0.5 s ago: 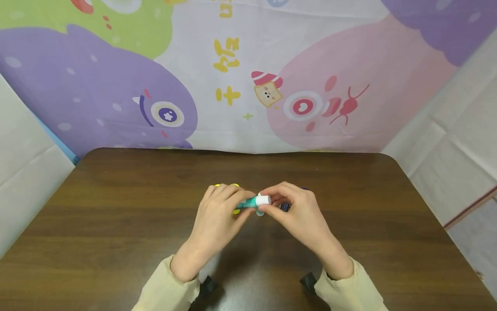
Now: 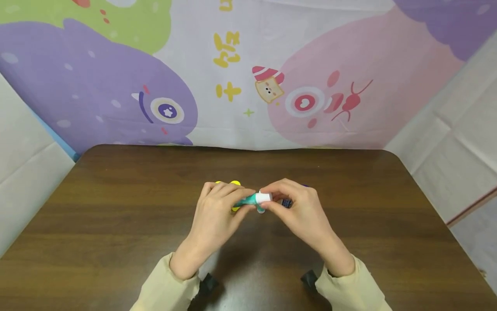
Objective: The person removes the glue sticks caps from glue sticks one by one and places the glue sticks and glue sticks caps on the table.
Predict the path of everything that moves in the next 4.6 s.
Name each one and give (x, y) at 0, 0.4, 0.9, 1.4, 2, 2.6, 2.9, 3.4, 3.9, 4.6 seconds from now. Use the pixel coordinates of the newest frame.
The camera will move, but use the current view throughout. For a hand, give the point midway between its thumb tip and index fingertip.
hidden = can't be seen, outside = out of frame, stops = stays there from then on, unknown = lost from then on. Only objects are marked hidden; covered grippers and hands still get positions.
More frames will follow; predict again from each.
small green glue stick: (248, 200) (246, 200) (242, 195) (242, 201) (250, 214) (251, 217) stops
white glue stick cap: (263, 198) (266, 197) (274, 194) (276, 196) (276, 218) (273, 220) stops
left hand: (253, 199) (252, 199) (246, 194) (241, 198) (249, 210) (249, 212) (249, 212) (249, 213) (250, 212) (243, 196)
right hand: (259, 198) (260, 196) (266, 193) (268, 193) (271, 213) (267, 217) (266, 219) (267, 218) (265, 215) (260, 193)

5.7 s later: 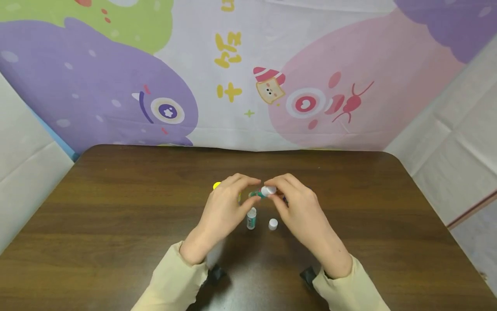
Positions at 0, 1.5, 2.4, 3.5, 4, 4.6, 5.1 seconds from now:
small green glue stick: (258, 195) (251, 200) (244, 204) (239, 217) stops
white glue stick cap: (268, 191) (269, 194) (270, 210) (286, 221) (284, 224) stops
left hand: (257, 190) (255, 199) (243, 202) (236, 213) stops
right hand: (263, 190) (264, 194) (264, 208) (283, 216) (280, 220) stops

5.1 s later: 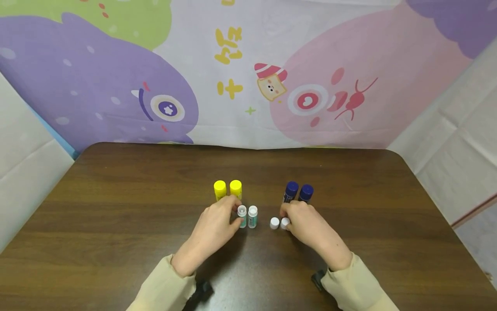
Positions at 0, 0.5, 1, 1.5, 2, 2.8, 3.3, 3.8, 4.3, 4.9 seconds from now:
dark blue glue stick: (289, 198) (289, 198) (289, 198) (287, 201) (282, 194) (262, 183) (250, 186) stops
dark blue glue stick cap: (292, 187) (292, 187) (292, 187) (290, 189) (289, 188) (278, 184) (270, 184) (270, 186) (272, 187) (276, 185)
left hand: (239, 211) (240, 204) (254, 192) (261, 190) (262, 192) (266, 181) (255, 185) stops
right hand: (280, 217) (283, 206) (282, 186) (284, 188) (282, 185) (272, 183) (265, 184) (262, 185) (263, 186) (266, 185)

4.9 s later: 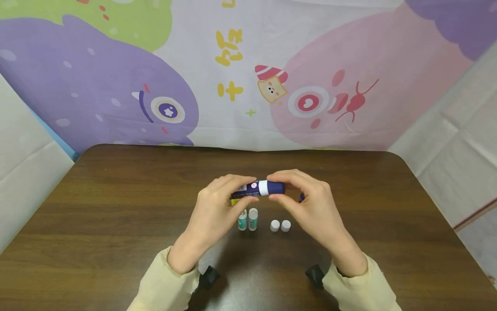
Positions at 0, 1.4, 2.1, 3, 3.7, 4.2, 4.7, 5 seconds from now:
dark blue glue stick: (249, 189) (230, 208) (230, 219) (231, 221) (230, 226) stops
dark blue glue stick cap: (276, 187) (296, 214) (297, 230) stops
dark blue glue stick: (301, 198) (301, 198) (301, 198) (301, 198) (301, 198) (301, 198) (301, 208) (297, 203)
left hand: (254, 188) (231, 205) (227, 213) (230, 211) (231, 195) (237, 182) (242, 187) (244, 187)
right hand: (266, 187) (286, 214) (297, 226) (293, 225) (297, 197) (298, 188) stops

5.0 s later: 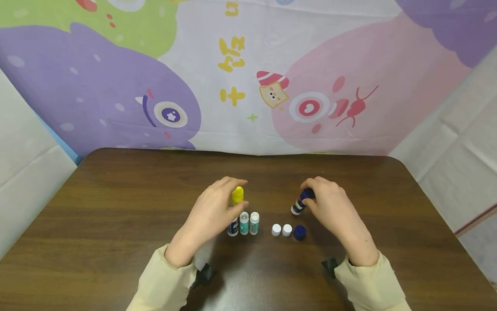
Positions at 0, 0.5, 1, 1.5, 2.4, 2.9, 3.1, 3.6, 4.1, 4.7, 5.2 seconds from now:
dark blue glue stick: (299, 206) (280, 189) (266, 184) (261, 188) (257, 188) (242, 175) (236, 174) (229, 181) (218, 198) (214, 218) (224, 225)
dark blue glue stick cap: (308, 194) (299, 186) (286, 182) (282, 187) (285, 186) (290, 182) (292, 182) (307, 198) (312, 222) hidden hidden
left hand: (245, 191) (253, 189) (262, 183) (260, 186) (256, 186) (243, 174) (238, 169) (230, 179) (215, 199) (213, 207) (218, 214)
right hand: (297, 193) (290, 186) (280, 181) (274, 184) (276, 185) (281, 180) (283, 181) (296, 196) (309, 218) (307, 230) (307, 232)

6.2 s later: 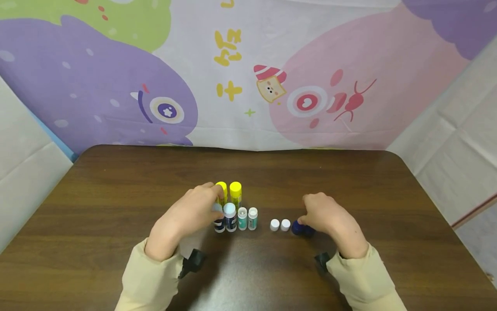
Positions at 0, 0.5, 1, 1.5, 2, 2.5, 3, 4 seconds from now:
yellow glue stick: (236, 200) (236, 200) (236, 200) (243, 196) (248, 180) (251, 181) (250, 182) (248, 186)
yellow glue stick cap: (235, 187) (235, 187) (235, 187) (249, 183) (267, 178) (271, 181) (271, 181) (274, 185)
left hand: (221, 206) (219, 181) (227, 179) (231, 182) (248, 180) (248, 177) (249, 179) (249, 187)
right hand: (296, 213) (257, 186) (231, 187) (244, 184) (259, 177) (261, 178) (261, 181) (263, 185)

